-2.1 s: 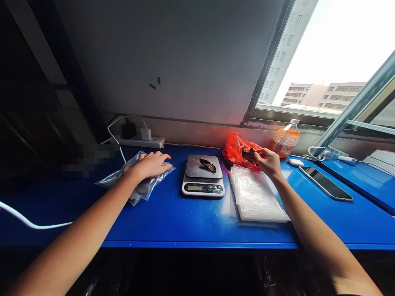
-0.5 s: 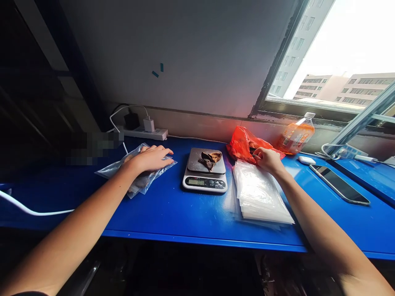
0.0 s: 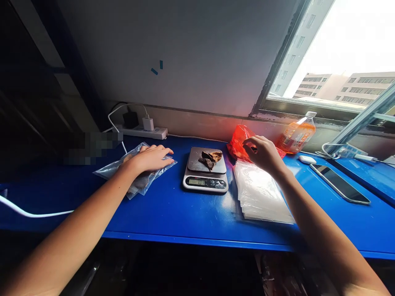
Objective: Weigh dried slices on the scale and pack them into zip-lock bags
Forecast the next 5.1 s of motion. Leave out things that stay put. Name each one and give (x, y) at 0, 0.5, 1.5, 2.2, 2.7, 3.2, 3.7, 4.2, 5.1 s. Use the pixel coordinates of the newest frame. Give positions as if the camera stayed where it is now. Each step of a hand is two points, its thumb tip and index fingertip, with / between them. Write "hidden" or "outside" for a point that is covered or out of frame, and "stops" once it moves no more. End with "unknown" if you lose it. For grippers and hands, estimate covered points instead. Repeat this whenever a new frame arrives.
dark dried slices: (207, 161) (207, 161) (207, 161) (207, 161) (207, 161) (207, 161) (211, 161) (212, 155) (198, 171)
clear zip-lock bag: (262, 192) (262, 192) (262, 192) (190, 201) (183, 216) (176, 199) (184, 159) (185, 160) (183, 155)
left hand: (174, 160)/(172, 153) (174, 160)/(172, 155) (173, 155)/(173, 147) (205, 170)/(210, 164) (198, 174)/(202, 182) (201, 177)/(203, 175) (196, 171)/(190, 133) (196, 171)/(190, 136) (198, 163)/(179, 130)
right hand: (248, 147)/(244, 148) (253, 168)/(251, 170) (254, 168)/(253, 170) (220, 171)/(212, 168) (209, 182)/(204, 183) (202, 206)/(197, 172) (209, 156)/(212, 147) (212, 162)/(207, 154) (193, 160)/(197, 163)

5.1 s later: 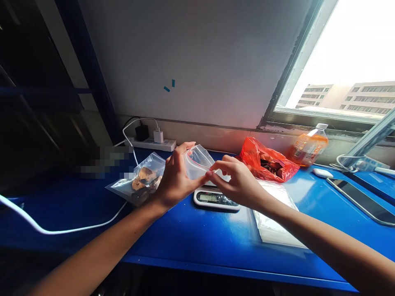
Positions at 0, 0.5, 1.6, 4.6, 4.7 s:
dark dried slices: (211, 186) (200, 203) (209, 206) hidden hidden
clear zip-lock bag: (194, 169) (200, 182) (207, 192) (165, 180) (165, 180)
tan dried slice: hidden hidden hidden (258, 158) (241, 163)
left hand: (212, 178)/(193, 145) (197, 159)/(193, 159) (196, 162)/(195, 163) unknown
right hand: (208, 175)/(211, 178) (231, 166)/(230, 162) (206, 163)/(189, 153) (260, 156)/(260, 155) (243, 163)/(244, 161)

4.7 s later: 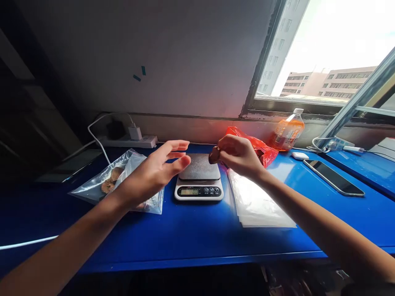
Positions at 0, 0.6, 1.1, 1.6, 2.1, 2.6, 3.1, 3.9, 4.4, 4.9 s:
tan dried slice: (214, 155) (195, 158) (191, 159) (195, 160) (200, 159) stops
dark curled dried slice: hidden hidden hidden hidden hidden hidden (254, 151) (216, 180) (205, 170) (200, 172)
left hand: (188, 173)/(189, 160) (201, 157)/(198, 154) (201, 161)/(202, 152) (194, 155)/(196, 150) (188, 156)/(182, 145) (178, 160)/(177, 154) (181, 157)/(182, 154) (204, 181)/(211, 177) (202, 180)/(208, 171) (196, 175)/(200, 167)
right hand: (220, 155)/(220, 153) (199, 162)/(196, 160) (242, 146)/(240, 144) (259, 150)/(257, 150) (254, 152)/(253, 153) (256, 157)/(251, 157) (255, 150)/(251, 147) (225, 177)/(222, 176) (232, 171)/(229, 169) (245, 154)/(243, 154)

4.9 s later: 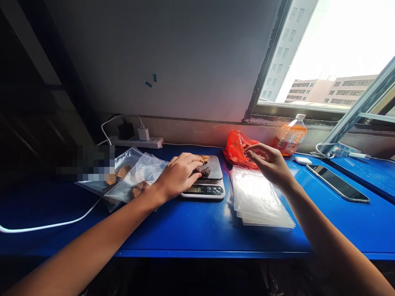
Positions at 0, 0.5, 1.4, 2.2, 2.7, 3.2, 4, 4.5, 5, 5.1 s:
small dried slice: hidden hidden hidden hidden hidden hidden (241, 158) (208, 168) stops
left hand: (199, 174)/(204, 166) (201, 172)/(203, 164) (201, 173)/(204, 163) (201, 168)/(206, 163) (201, 166)/(206, 164) (191, 157)/(195, 158) (197, 164)/(199, 164) stops
right hand: (246, 154)/(245, 155) (252, 154)/(251, 155) (243, 172)/(239, 168) (235, 146)/(235, 146) (248, 152)/(246, 154) (237, 149)/(238, 150) (242, 161)/(244, 164) (229, 158)/(226, 157) (245, 176)/(243, 174) (244, 177)/(243, 174)

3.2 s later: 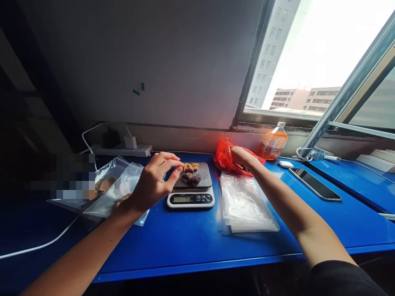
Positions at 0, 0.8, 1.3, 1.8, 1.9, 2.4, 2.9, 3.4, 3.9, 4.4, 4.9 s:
small dried slice: hidden (228, 165) (197, 177) (197, 177) (197, 177) (197, 177) (197, 177) (195, 172) (195, 167) (218, 158) (242, 164)
left hand: (179, 167)/(184, 167) (185, 173)/(188, 174) (185, 175)/(188, 177) (186, 174)/(188, 175) (186, 174)/(188, 176) (185, 173)/(188, 175) (185, 175)/(188, 176) (180, 173)/(184, 176) (179, 173)/(183, 175) (176, 171)/(180, 173) (215, 158)/(219, 161)
right hand: (226, 155)/(227, 157) (230, 168)/(232, 171) (218, 166)/(215, 164) (234, 182)/(232, 180) (234, 183)/(233, 180) (236, 181)/(234, 178) (223, 172)/(222, 173) (204, 178)/(201, 177) (205, 176)/(198, 176) (225, 166)/(221, 164) (247, 170)/(245, 173)

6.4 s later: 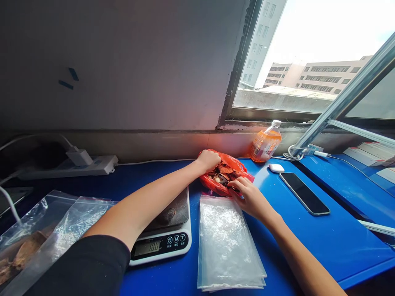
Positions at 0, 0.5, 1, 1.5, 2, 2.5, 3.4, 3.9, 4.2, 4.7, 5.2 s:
thin dried sliver: hidden (196, 180) (175, 200) (168, 186) (166, 206) (199, 204) hidden hidden hidden hidden hidden
clear zip-lock bag: (227, 242) (227, 242) (227, 242) (227, 242) (227, 242) (227, 242) (227, 242) (227, 242) (231, 241) (137, 270) (117, 264)
left hand: (217, 162)/(216, 165) (188, 184)/(190, 187) (169, 198)/(166, 207) (156, 190)/(159, 192) (157, 208)/(160, 213) (189, 205)/(186, 209) (97, 250)/(100, 276) (98, 254)/(85, 269) (93, 247)/(74, 274) (54, 257)/(61, 264) (134, 267)/(137, 264)
right hand: (232, 191)/(227, 187) (239, 192)/(234, 187) (239, 193)/(236, 188) (239, 194)/(236, 190) (235, 195)/(232, 189) (210, 208)/(211, 191) (234, 185)/(232, 183) (220, 208)/(218, 204) (221, 204)/(222, 207) (161, 243)/(160, 239) (134, 263)/(128, 263)

